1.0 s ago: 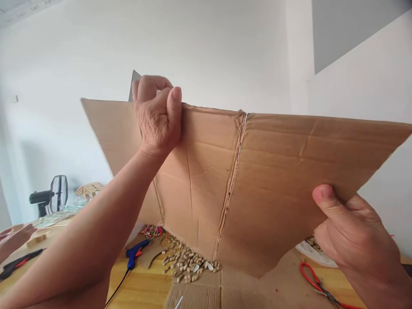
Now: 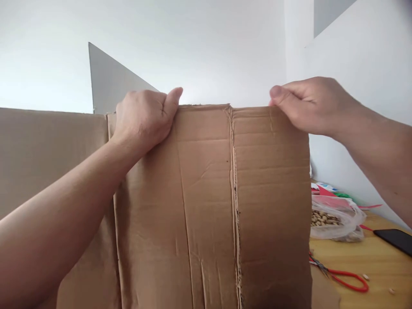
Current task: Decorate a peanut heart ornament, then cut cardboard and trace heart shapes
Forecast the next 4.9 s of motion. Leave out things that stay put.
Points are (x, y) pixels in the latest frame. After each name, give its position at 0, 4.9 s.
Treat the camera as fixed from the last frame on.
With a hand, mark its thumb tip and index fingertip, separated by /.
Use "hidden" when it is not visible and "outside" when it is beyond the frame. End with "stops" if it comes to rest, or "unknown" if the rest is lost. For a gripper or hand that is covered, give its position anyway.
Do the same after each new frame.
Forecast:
large taped cardboard sheet: (174, 210) (196, 210)
left hand: (178, 85)/(154, 121) (116, 261)/(118, 240)

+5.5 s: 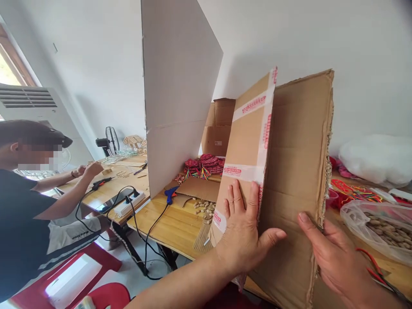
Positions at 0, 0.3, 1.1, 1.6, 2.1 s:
large taped cardboard sheet: (277, 180) (302, 163) (272, 202) (346, 226) (323, 211)
left hand: (283, 235)/(253, 184) (234, 206)/(227, 180) (233, 198)/(254, 206) (307, 250)/(271, 204) (292, 245)/(263, 193)

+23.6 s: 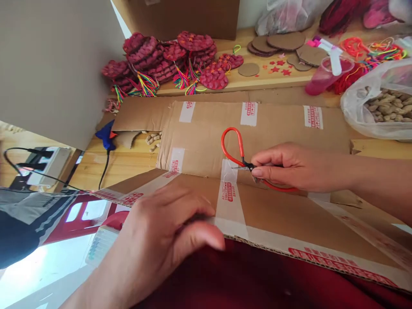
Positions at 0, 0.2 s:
left hand: (215, 213)/(209, 215) (201, 183)/(205, 191)

